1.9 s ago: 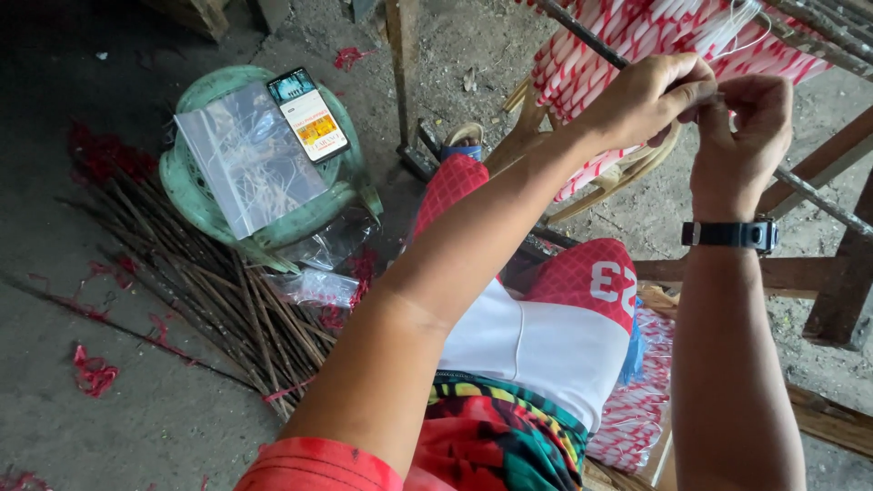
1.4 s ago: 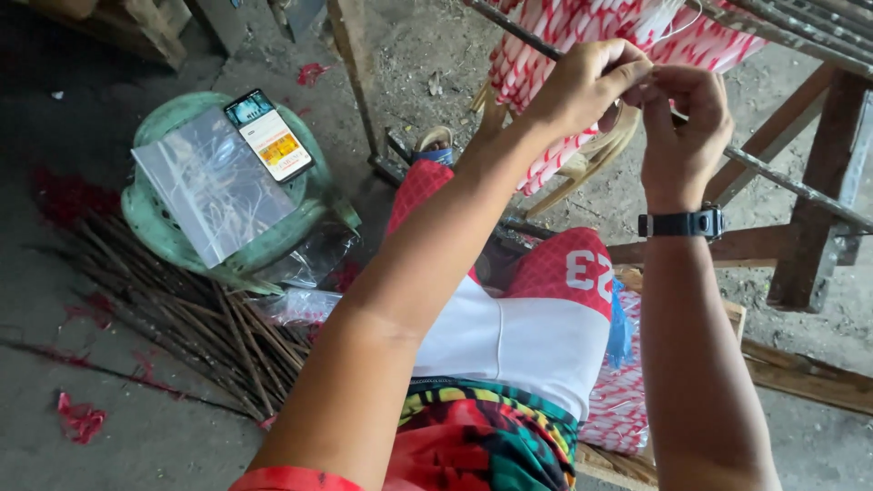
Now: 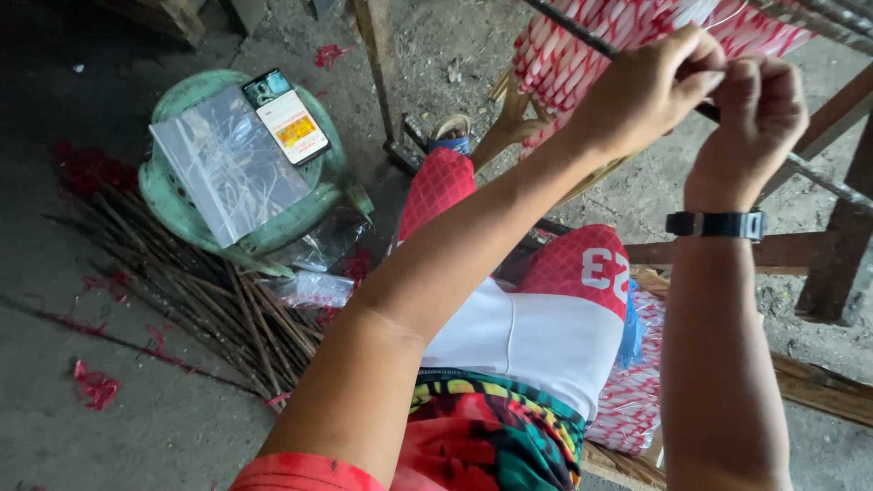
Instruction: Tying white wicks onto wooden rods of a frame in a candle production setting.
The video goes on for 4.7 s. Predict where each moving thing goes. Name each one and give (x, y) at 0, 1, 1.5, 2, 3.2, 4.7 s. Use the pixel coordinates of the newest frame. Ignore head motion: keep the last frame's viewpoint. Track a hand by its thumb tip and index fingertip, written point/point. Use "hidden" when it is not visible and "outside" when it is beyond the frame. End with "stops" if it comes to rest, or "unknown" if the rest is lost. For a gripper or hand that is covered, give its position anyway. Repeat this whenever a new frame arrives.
long wooden rod: (689, 98) (593, 38) (544, 13) (563, 24) (546, 16) (568, 16)
left hand: (715, 76)/(709, 77) (662, 76)/(655, 74) (684, 55)/(699, 50) (698, 97)/(707, 63) (655, 69)/(634, 54) (660, 43)/(639, 49)
right hand: (739, 60)/(729, 73) (714, 64)/(701, 87) unknown

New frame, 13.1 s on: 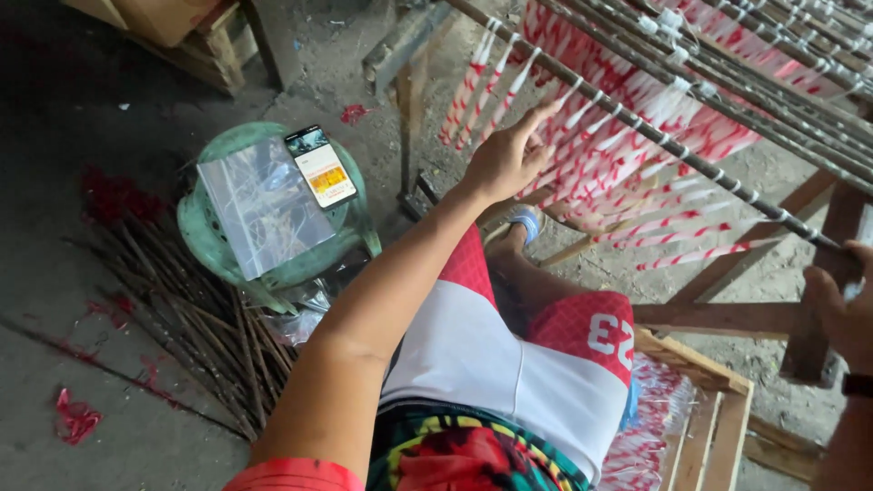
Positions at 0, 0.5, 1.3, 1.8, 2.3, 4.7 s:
long wooden rod: (655, 134) (669, 144) (717, 159) (674, 137) stops
bunch of red-and-white candles: (607, 177) (607, 172) (619, 178) (587, 164) (592, 161) (586, 155)
left hand: (541, 150)/(554, 101) (533, 101)/(506, 49) (631, 187)/(650, 131) (474, 59)/(448, 27) (529, 66)/(518, 56) (205, 190)/(205, 182)
right hand: (813, 272)/(844, 244) (816, 276)/(853, 245) (820, 276)/(854, 241) (756, 262)/(771, 261) (629, 177)/(653, 175) (718, 199)/(736, 240)

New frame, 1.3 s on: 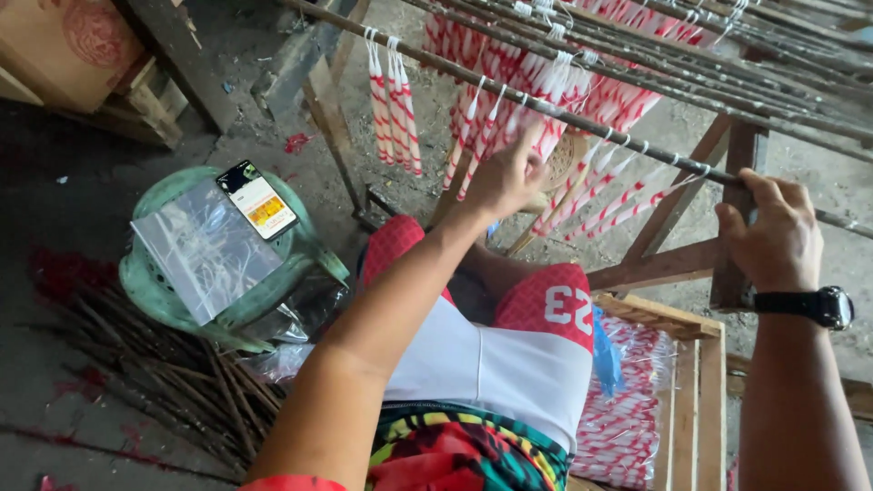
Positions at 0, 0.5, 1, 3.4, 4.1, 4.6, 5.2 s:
bunch of red-and-white candles: (525, 157) (497, 149) (498, 146) (489, 141) stops
left hand: (540, 163)/(539, 108) (365, 72)/(334, 47) (418, 69)/(409, 61) (119, 247)/(116, 239) (462, 299)/(457, 296) (451, 290)/(447, 289) (414, 301)/(414, 300)
right hand: (724, 211)/(746, 173) (670, 210)/(686, 207) (534, 154)/(557, 148) (629, 159)/(655, 194) (476, 284)/(474, 285) (454, 291)/(452, 295) (515, 268)/(510, 277)

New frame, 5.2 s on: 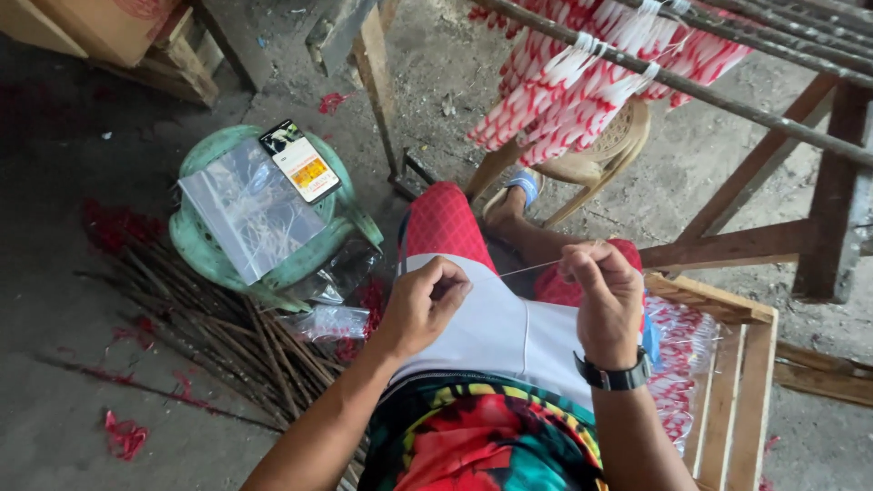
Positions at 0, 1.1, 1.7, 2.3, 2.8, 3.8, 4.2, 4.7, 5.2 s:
white wick string: (525, 269) (560, 291) (594, 273) (605, 266) (611, 271) (542, 286) (562, 295) (589, 294) (617, 226)
left hand: (466, 284)/(465, 283) (378, 221)/(378, 213) (304, 163)/(275, 144) (304, 157)/(270, 134) (309, 158)/(277, 135) (547, 302)/(551, 270) (550, 295)/(550, 294) (574, 288)/(569, 293) (606, 225)/(611, 187)
right hand: (577, 256)/(571, 264) (625, 293)/(623, 305) (662, 274)/(664, 285) (652, 263)/(655, 279) (652, 266)/(658, 277) (548, 290)/(557, 296) (575, 297)/(570, 293) (608, 290)/(603, 287) (648, 235)/(644, 241)

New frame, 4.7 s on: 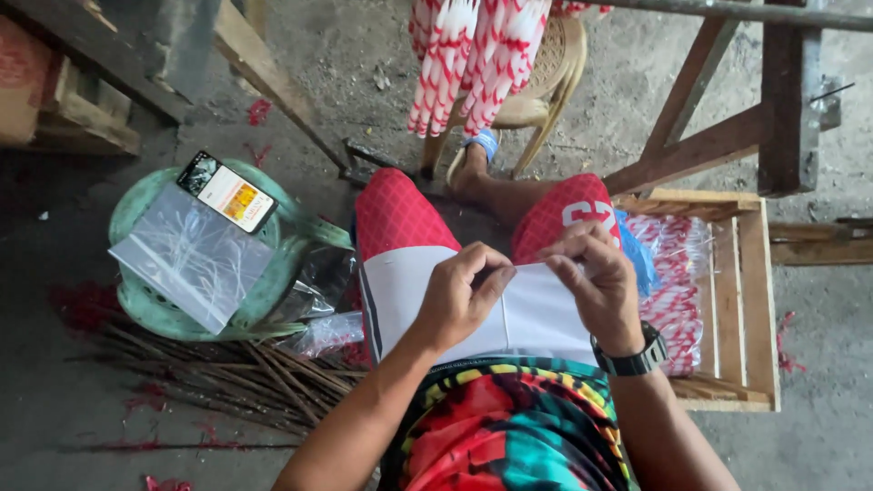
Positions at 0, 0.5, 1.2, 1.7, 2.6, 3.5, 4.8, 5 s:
long wooden rod: (628, 3) (628, 3) outside (443, 18) (459, 36) (464, 40) (460, 31) (461, 33)
bunch of red-and-white candles: (473, 61) (473, 61) (479, 72) (468, 73) (503, 96) (501, 103) (539, 107) (528, 105)
white wick string: (529, 265) (538, 186) outside outside outside outside hidden hidden
left hand: (510, 264)/(509, 270) (520, 191)/(514, 147) outside outside outside outside outside outside
right hand: (548, 256)/(543, 253) (577, 184)/(574, 191) outside outside (565, 6)/outside outside/(572, 10) outside/(584, 9) outside/(581, 8)

